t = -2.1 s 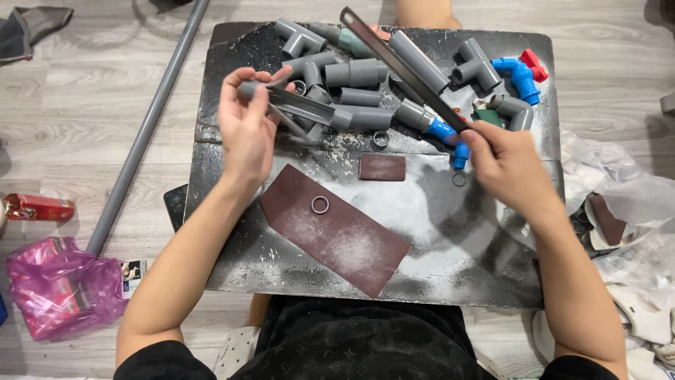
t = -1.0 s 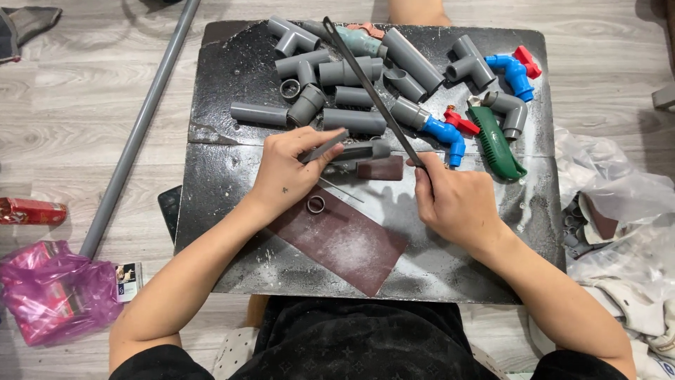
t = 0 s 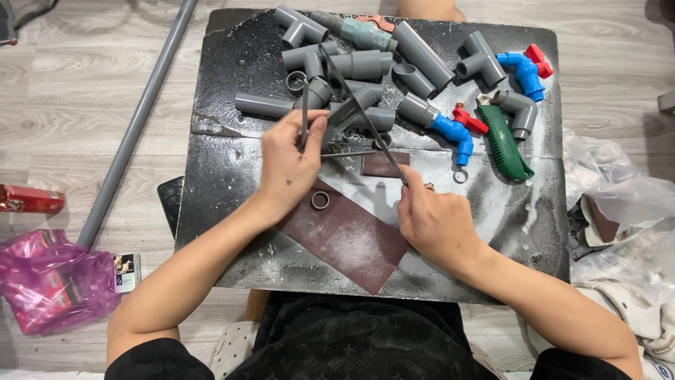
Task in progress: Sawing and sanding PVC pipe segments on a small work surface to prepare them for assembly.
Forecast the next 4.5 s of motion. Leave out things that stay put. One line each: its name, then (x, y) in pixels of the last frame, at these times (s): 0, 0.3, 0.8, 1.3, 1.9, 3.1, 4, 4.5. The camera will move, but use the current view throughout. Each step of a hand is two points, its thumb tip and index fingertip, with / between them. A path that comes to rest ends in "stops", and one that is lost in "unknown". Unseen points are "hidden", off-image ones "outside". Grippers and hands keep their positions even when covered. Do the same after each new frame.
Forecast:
gray PVC pipe slit into strips: (342, 116) (343, 118) (339, 117) (339, 115) (358, 127) (365, 132) (361, 127) (360, 122)
left hand: (323, 114)/(335, 116) (320, 129)/(338, 123) (318, 123)/(333, 139) (317, 120)/(332, 125) (334, 132)/(350, 117) (346, 140)/(356, 133) (342, 122)/(343, 131) (346, 123)/(345, 135)
right hand: (409, 191)/(402, 167) (409, 189)/(403, 164) (407, 194)/(398, 167) (406, 194)/(398, 167) (411, 185)/(407, 185) (409, 184)/(408, 182) (407, 184)/(407, 186) (411, 181)/(414, 185)

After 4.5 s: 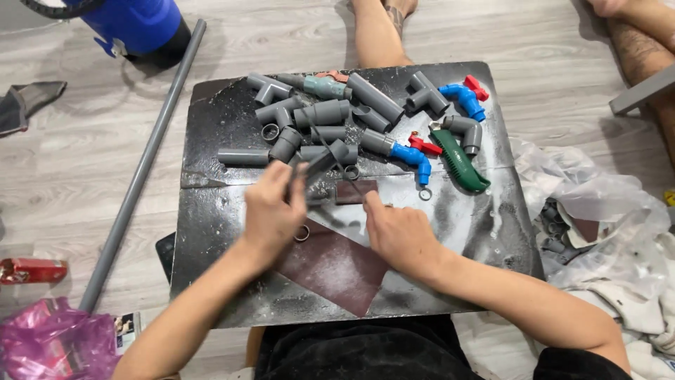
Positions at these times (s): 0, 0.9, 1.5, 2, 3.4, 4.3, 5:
hand saw with black handle: (344, 171) (343, 169) (331, 174) (324, 179) (378, 128) (357, 170) (334, 188)
gray PVC pipe slit into strips: (316, 166) (318, 167) (309, 177) (307, 188) (325, 185) (324, 187) (336, 196)
left hand: (304, 168)/(305, 178) (302, 173)/(313, 162) (290, 184)/(302, 180) (284, 212)/(302, 203) (316, 186)/(317, 183) (305, 205)/(311, 201) (340, 211)/(340, 189)
right hand: (370, 210)/(375, 213) (371, 207)/(373, 213) (360, 210)/(359, 211) (358, 211)/(355, 208) (396, 177)/(394, 175) (383, 186)/(383, 167) (363, 199)/(365, 183)

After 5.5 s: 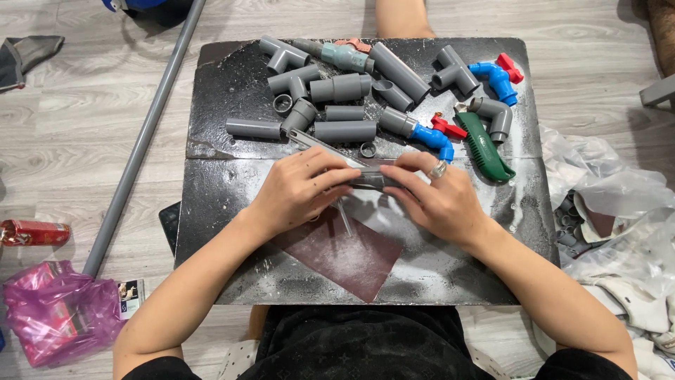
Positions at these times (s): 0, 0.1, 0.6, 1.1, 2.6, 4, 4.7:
gray PVC pipe slit into strips: (356, 179) (357, 182) (357, 174) (358, 156) (362, 158) (371, 166) (366, 167)
left hand: (351, 180)/(358, 172) (353, 184)/(356, 173) (344, 180)/(347, 171) (309, 158)/(339, 144) (331, 160)/(343, 154) (333, 172)/(355, 164) (331, 170)/(351, 161)
right hand: (388, 183)/(385, 168) (385, 187)/(382, 172) (386, 182)/(381, 169) (397, 165)/(398, 144) (400, 159)/(397, 148) (397, 168)/(403, 145) (394, 164)/(399, 152)

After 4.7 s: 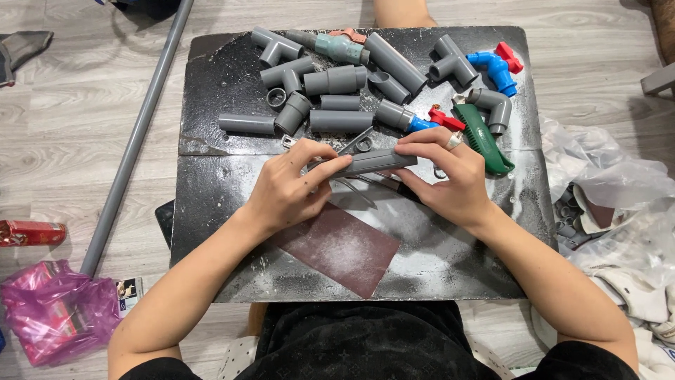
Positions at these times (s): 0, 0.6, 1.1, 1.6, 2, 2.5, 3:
gray PVC pipe slit into strips: (364, 163) (356, 180) (358, 177) (356, 186) (360, 190) (356, 205) (362, 204)
left hand: (327, 167)/(348, 157) (350, 188)/(357, 172) (348, 188)/(358, 176) (349, 193)/(363, 180) (351, 202)/(361, 185) (345, 214)/(361, 173) (344, 196)/(325, 176)
right hand: (393, 160)/(397, 146) (400, 161)/(391, 165) (391, 169)/(393, 162) (385, 178)/(381, 164) (384, 169)/(381, 166) (388, 166)/(378, 170) (392, 171)/(385, 175)

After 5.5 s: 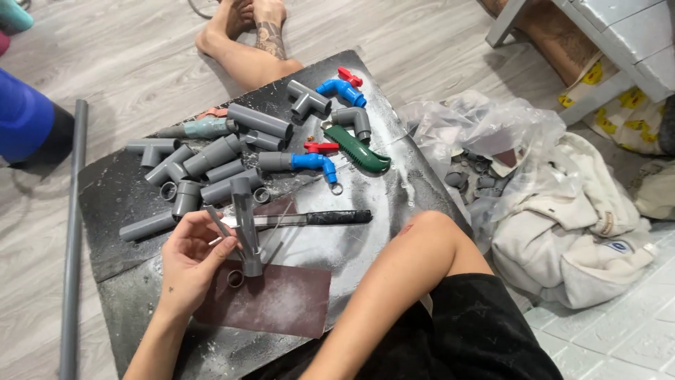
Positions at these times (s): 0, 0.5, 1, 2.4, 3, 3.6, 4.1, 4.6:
gray PVC pipe slit into strips: (246, 227) (254, 226) (252, 234) (223, 219) (247, 229) (295, 158) (306, 156) (294, 158)
left hand: (231, 240)/(219, 214) (240, 238)/(229, 211) (239, 244)/(228, 217) (195, 238)/(181, 238) (243, 263)/(223, 265) (287, 286)/(265, 241) (305, 294)/(289, 241) (280, 263)/(253, 218)

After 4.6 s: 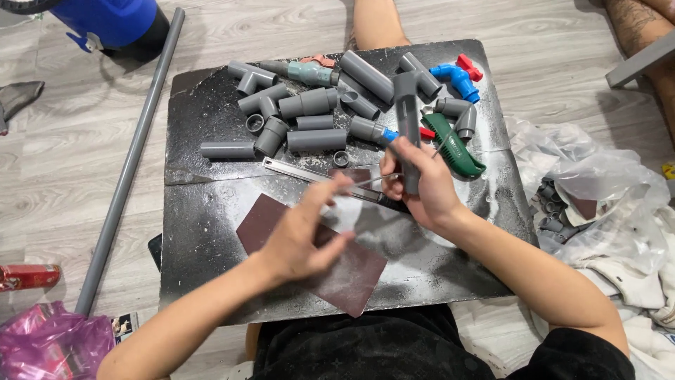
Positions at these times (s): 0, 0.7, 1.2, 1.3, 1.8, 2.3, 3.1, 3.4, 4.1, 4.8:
gray PVC pipe slit into strips: (408, 133) (382, 147) (388, 144) (387, 145) (391, 146) (382, 153) (356, 162) (354, 168) (361, 176) (337, 182)
left hand: (356, 232)/(349, 180) (329, 201)/(320, 162) (328, 200)/(319, 159) (326, 199)/(318, 160) (328, 201)/(320, 160) (331, 206)/(321, 158) (320, 194)/(313, 166) (324, 195)/(318, 183) (323, 198)/(315, 194) (304, 182)/(298, 156)
right hand: (403, 134)/(391, 167) (385, 154)/(368, 160) (432, 128)/(377, 161) (430, 124)/(373, 156) (433, 121)/(382, 158) (422, 135)/(376, 167) (372, 186)/(357, 181) (364, 195)/(359, 184) (380, 163)/(355, 170) (361, 186)/(365, 169)

